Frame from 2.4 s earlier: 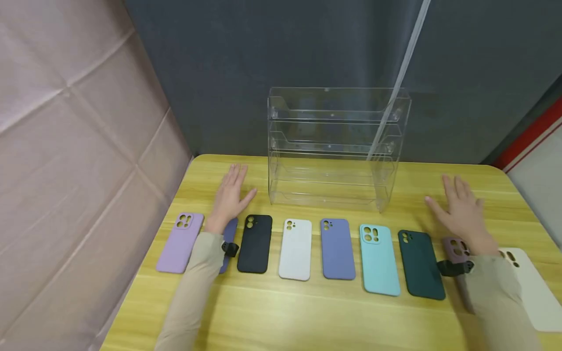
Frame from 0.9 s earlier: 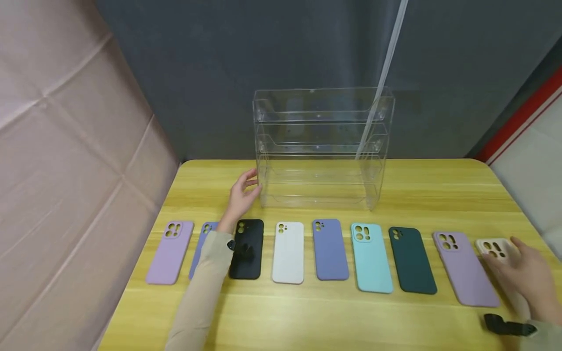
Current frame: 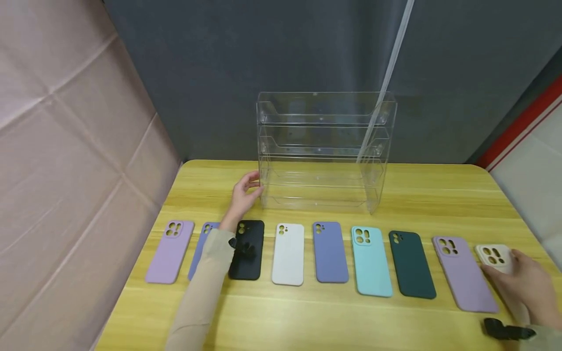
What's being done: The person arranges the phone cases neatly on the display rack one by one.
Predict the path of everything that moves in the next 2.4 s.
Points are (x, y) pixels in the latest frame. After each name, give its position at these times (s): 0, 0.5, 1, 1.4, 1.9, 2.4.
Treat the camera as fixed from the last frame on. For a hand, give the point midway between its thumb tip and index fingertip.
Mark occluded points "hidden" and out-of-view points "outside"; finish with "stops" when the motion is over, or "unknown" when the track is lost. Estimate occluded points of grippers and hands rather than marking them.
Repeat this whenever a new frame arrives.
cream phone case: (510, 285) (511, 282) (512, 271) (503, 260) (481, 241) (458, 216)
right hand: (507, 261) (509, 258) (511, 244) (504, 234) (482, 217) (461, 195)

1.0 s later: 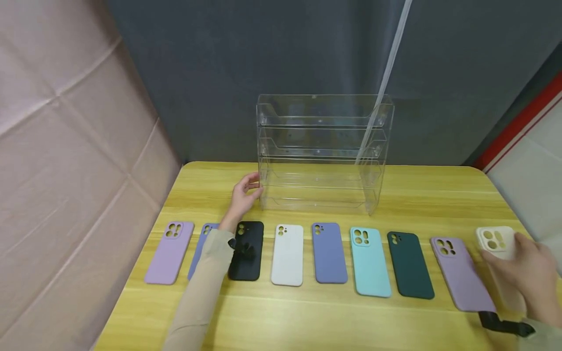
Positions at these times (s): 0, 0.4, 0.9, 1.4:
cream phone case: (507, 269) (498, 259) (475, 240) (453, 215)
right hand: (507, 244) (500, 234) (478, 217) (458, 196)

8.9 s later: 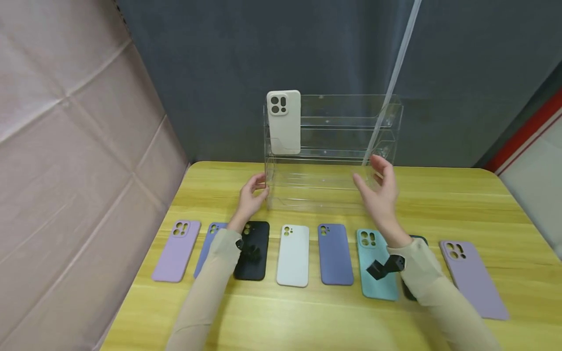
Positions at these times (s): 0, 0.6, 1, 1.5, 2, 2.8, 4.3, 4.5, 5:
lilac phone case: (473, 279) (473, 279) (473, 279) (473, 279) (473, 279) (473, 279) (470, 265) (466, 260) (456, 237)
right hand: (366, 166) (393, 186) (420, 195) (452, 210) (464, 234) (470, 248) (469, 241) (467, 236) (458, 214)

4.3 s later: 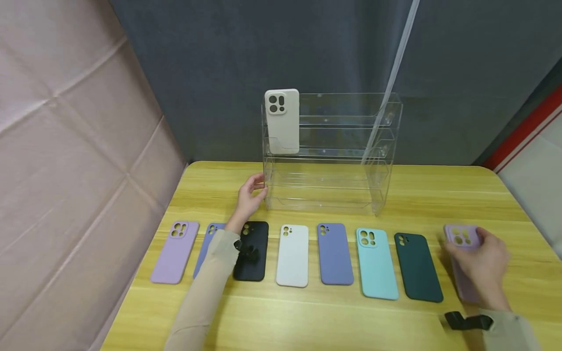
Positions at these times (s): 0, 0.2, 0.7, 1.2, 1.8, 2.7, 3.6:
lilac phone case: (470, 264) (466, 259) (456, 236) (440, 217) (419, 202) (391, 184) (362, 161)
right hand: (468, 239) (467, 235) (457, 213) (443, 195) (422, 181) (393, 163) (365, 137)

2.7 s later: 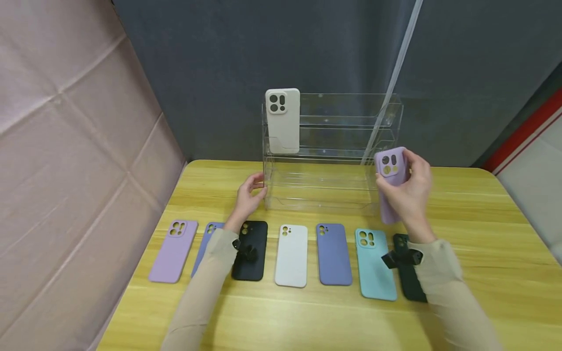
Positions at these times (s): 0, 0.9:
lilac phone case: (393, 185) (363, 162)
right hand: (394, 164) (366, 138)

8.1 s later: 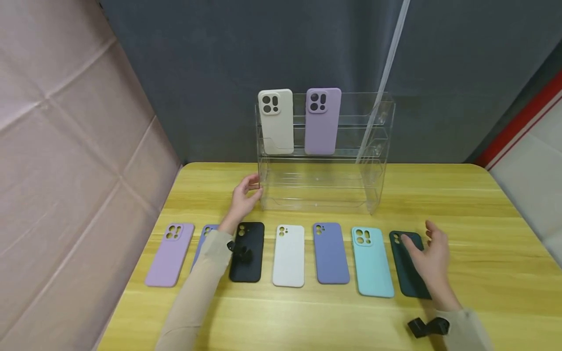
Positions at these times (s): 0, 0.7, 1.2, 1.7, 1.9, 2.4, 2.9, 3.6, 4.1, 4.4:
dark green phone case: (412, 264) (412, 264) (411, 264) (411, 265) (412, 264) (410, 251) (405, 230) (394, 203) (380, 173) (373, 145)
right hand: (419, 231) (414, 247) (411, 248) (412, 247) (413, 246) (412, 231) (406, 212) (396, 183) (382, 152) (373, 124)

